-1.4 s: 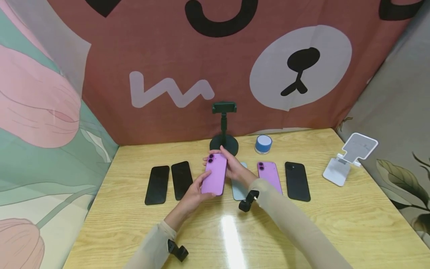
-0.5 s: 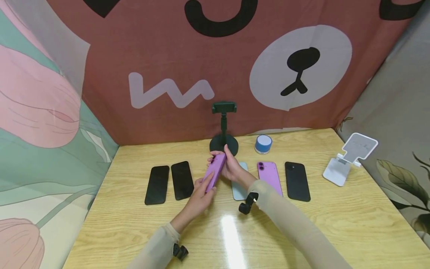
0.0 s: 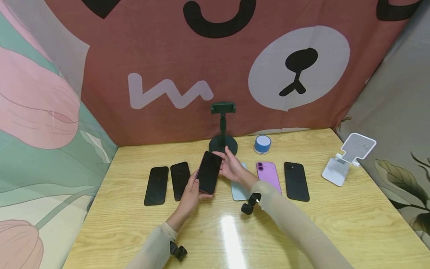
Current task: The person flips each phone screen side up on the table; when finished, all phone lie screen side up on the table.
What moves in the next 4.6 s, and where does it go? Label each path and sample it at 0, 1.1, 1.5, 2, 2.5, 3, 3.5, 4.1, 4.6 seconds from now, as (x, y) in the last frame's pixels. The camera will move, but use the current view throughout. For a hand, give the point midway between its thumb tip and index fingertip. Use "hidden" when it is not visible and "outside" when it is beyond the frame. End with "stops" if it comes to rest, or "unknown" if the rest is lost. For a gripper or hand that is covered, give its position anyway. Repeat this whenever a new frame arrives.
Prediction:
pink phone: (208, 173) (211, 177) (211, 178) stops
left hand: (200, 174) (206, 184) (207, 184) (208, 186) (207, 188) (208, 189) (209, 190) (209, 190) (210, 185)

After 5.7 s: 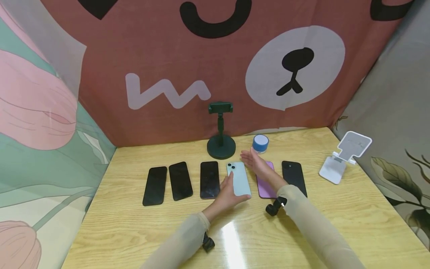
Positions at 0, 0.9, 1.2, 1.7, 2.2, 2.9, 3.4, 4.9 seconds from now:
light blue phone: (239, 180) (239, 181) (239, 180) (238, 176) (238, 175) (239, 173) stops

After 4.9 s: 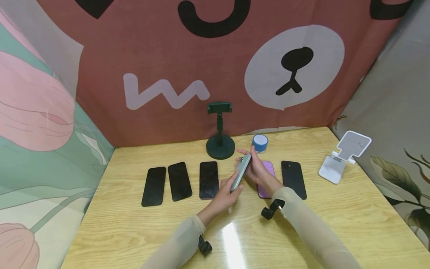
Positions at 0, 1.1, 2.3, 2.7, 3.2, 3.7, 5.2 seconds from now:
left hand: (242, 178) (232, 177) (239, 183) (239, 186) (240, 187) (238, 187) (252, 178)
right hand: (247, 148) (253, 149) (252, 151) (252, 152) (250, 153) (249, 154) (260, 152)

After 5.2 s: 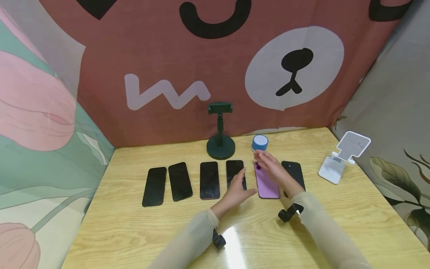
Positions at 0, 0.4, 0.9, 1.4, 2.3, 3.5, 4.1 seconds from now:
left hand: (252, 178) (267, 181) (271, 186) (270, 188) (272, 188) (268, 185) (268, 180)
right hand: (260, 152) (268, 151) (273, 152) (272, 153) (267, 150) (275, 154) (277, 151)

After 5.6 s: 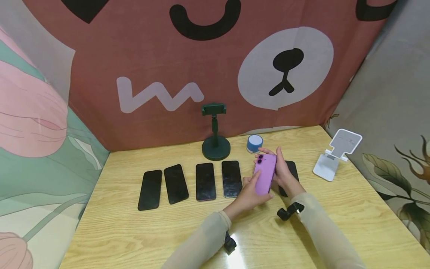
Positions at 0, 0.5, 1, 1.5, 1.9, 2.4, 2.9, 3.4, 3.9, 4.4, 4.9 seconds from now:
left hand: (268, 182) (260, 171) (253, 171) (257, 179) (262, 181) (261, 183) (262, 183) (261, 184) (260, 186) (258, 186) (264, 179)
right hand: (270, 147) (275, 148) (277, 148) (278, 149) (278, 149) (277, 148) (275, 149) (275, 151) (273, 151) (273, 152) (281, 151)

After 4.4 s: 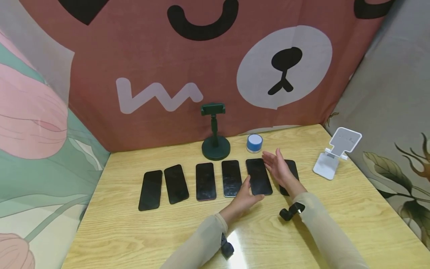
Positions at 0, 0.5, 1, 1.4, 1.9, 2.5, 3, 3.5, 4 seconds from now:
left hand: (258, 185) (264, 179) (290, 179) (296, 182) (294, 184) stops
right hand: (272, 151) (281, 150) (296, 145) (301, 145) (302, 149) (297, 151) (296, 151) (296, 150) (301, 150)

